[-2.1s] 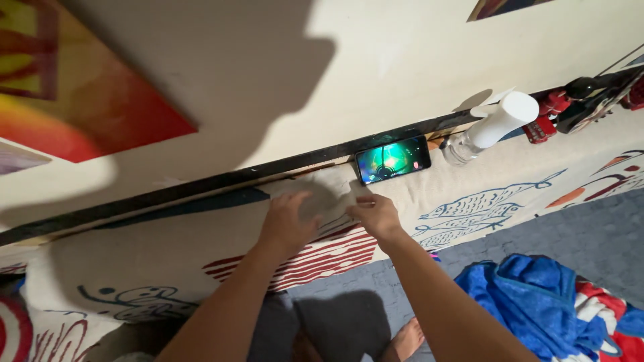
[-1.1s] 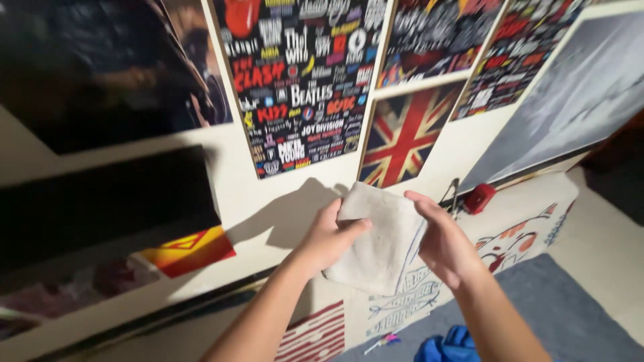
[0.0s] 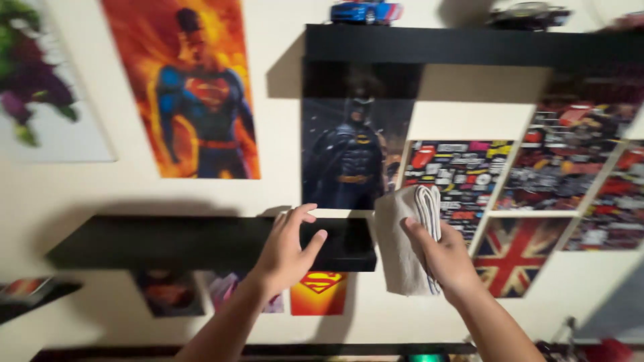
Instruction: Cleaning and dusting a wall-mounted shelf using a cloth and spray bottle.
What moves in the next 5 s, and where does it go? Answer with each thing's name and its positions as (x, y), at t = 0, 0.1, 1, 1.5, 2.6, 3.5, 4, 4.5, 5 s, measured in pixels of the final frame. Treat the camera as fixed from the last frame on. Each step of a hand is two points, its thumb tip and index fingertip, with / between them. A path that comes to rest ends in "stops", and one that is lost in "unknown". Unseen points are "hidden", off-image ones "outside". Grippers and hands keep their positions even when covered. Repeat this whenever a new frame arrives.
folded white cloth: (408, 239) (406, 234) (407, 221) (427, 218) (330, 225) (320, 230) (325, 238) (349, 236) (353, 243)
left hand: (322, 233)/(313, 205) (306, 240)/(299, 216) (300, 269)/(282, 232) (305, 269)/(286, 232) (300, 266)/(295, 216) (280, 240)/(294, 196) (286, 247)/(293, 195) (291, 270)/(300, 201) (312, 268)/(306, 198)
right hand: (413, 226)/(412, 239) (406, 217)/(405, 230) (404, 211)/(406, 221) (425, 206)/(426, 222) (323, 238)/(329, 217) (326, 246)/(320, 229) (335, 251)/(332, 243) (356, 244)/(356, 243) (354, 250)/(351, 228)

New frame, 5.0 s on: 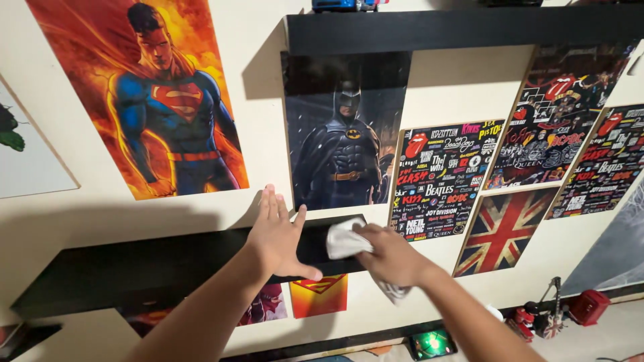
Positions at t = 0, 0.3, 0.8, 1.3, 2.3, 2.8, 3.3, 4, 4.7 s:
folded white cloth: (357, 246) (408, 246) (407, 267) (397, 245) (394, 225) (321, 239) (259, 254) (282, 247) (304, 241)
left hand: (316, 279)/(301, 202) (353, 276)/(344, 208) (363, 277)/(363, 203) (361, 279)/(365, 203) (366, 282)/(360, 205) (279, 285)/(252, 211) (252, 288)/(229, 226) (247, 290)/(224, 221) (186, 296)/(157, 227)
right hand: (360, 254)/(353, 231) (401, 239)/(394, 241) (399, 255)/(389, 254) (392, 240)/(383, 241) (389, 232)/(386, 237) (315, 239)/(312, 244) (265, 255)/(265, 246) (277, 247)/(275, 250) (291, 240)/(298, 242)

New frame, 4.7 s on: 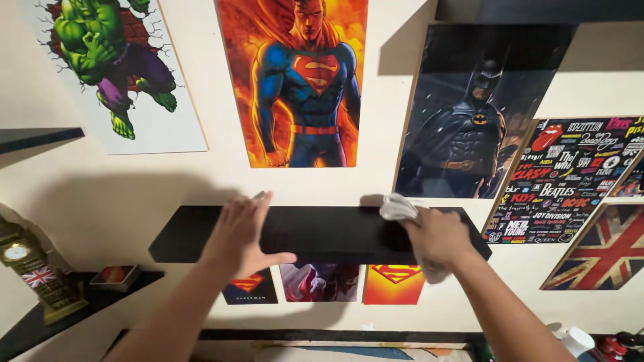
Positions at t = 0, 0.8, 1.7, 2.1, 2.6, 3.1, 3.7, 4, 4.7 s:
folded white cloth: (408, 221) (318, 199) (286, 206) (364, 219) (315, 229) (403, 239) (467, 265) (337, 249) (393, 224)
left hand: (295, 260)/(271, 189) (206, 261)/(173, 191) (222, 254)/(182, 192) (236, 262)/(221, 195) (248, 255)/(233, 185) (295, 255)/(300, 191) (280, 252)/(269, 188) (281, 256)/(270, 193) (306, 248)/(303, 196)
right hand: (396, 218)/(398, 221) (335, 180)/(330, 193) (294, 190)/(290, 198) (356, 231)/(364, 217) (330, 221)/(321, 234) (376, 266)/(415, 241) (454, 265)/(442, 278) (315, 271)/(351, 248) (363, 236)/(369, 208)

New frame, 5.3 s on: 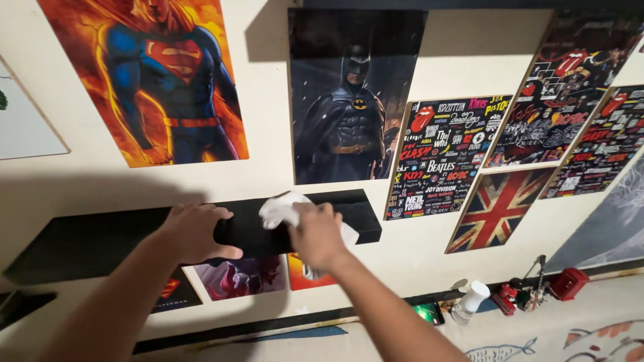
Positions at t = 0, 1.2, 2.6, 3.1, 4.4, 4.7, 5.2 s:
folded white cloth: (297, 219) (315, 231) (284, 238) (272, 234) (331, 221) (202, 310) outside
left hand: (239, 259)/(229, 216) (252, 273)/(238, 228) (245, 273)/(234, 227) (245, 273)/(234, 228) (257, 272)/(239, 226) (215, 333)/(193, 305) outside
right hand: (292, 229)/(296, 208) (302, 244)/(300, 215) (290, 252)/(261, 234) (279, 248)/(254, 231) (324, 231)/(318, 211) (230, 328)/(201, 302) outside

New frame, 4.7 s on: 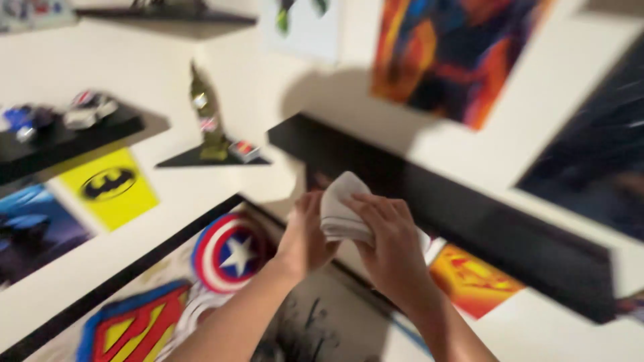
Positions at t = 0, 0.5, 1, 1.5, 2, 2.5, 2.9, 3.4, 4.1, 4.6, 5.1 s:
folded white cloth: (346, 209) (316, 325) (313, 361) outside (303, 346) (292, 317) (298, 277) (432, 233) (517, 183) (551, 198) (517, 137)
Union Jack print skateboard: hidden outside outside outside outside (150, 325) (145, 307) hidden hidden hidden hidden
left hand: (343, 236)/(342, 202) (261, 325)/(259, 310) (280, 361)/(274, 351) outside/(267, 349) outside/(214, 348) (178, 259)/(170, 251) (207, 239)/(196, 221) (283, 148)/(279, 119) (350, 126)/(344, 76) (315, 114)/(336, 71) (310, 94)/(334, 65)
right hand: (357, 239)/(351, 200) (311, 316)/(312, 312) (310, 351)/(313, 353) outside (299, 340)/(304, 342) (289, 312)/(295, 307) (293, 274)/(295, 266) (432, 220)/(427, 204) (496, 180)/(516, 160) (542, 196)/(570, 188) (506, 130)/(519, 147)

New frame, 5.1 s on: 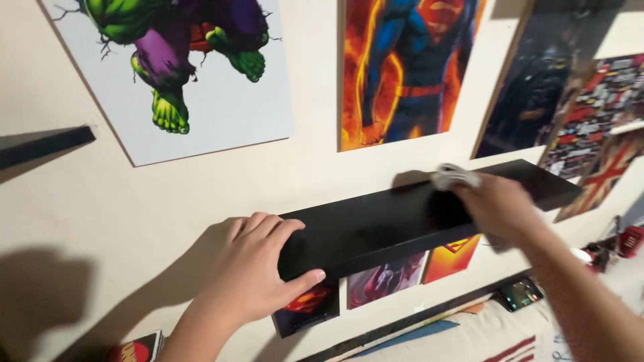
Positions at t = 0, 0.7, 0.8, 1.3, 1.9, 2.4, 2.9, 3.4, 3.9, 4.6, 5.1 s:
folded white cloth: (463, 186) (336, 224) (357, 216) (369, 209) (348, 217) (297, 239) (287, 255) (306, 259) (297, 272) (294, 262) (290, 266)
left hand: (319, 278)/(298, 226) (304, 281)/(288, 198) (300, 284)/(286, 197) (304, 287)/(291, 199) (307, 290)/(282, 190) (300, 303)/(258, 209) (304, 300)/(253, 217) (300, 310)/(247, 212) (287, 307)/(251, 210) (298, 301)/(248, 201) (296, 303)/(246, 202)
right hand: (458, 187)/(462, 190) (335, 241)/(324, 210) (362, 230)/(353, 205) (371, 225)/(361, 206) (347, 232)/(349, 220) (313, 249)/(272, 233) (306, 269)/(259, 247) (333, 255)/(284, 244) (327, 277)/(287, 263) (328, 265)/(281, 260) (329, 264)/(274, 262)

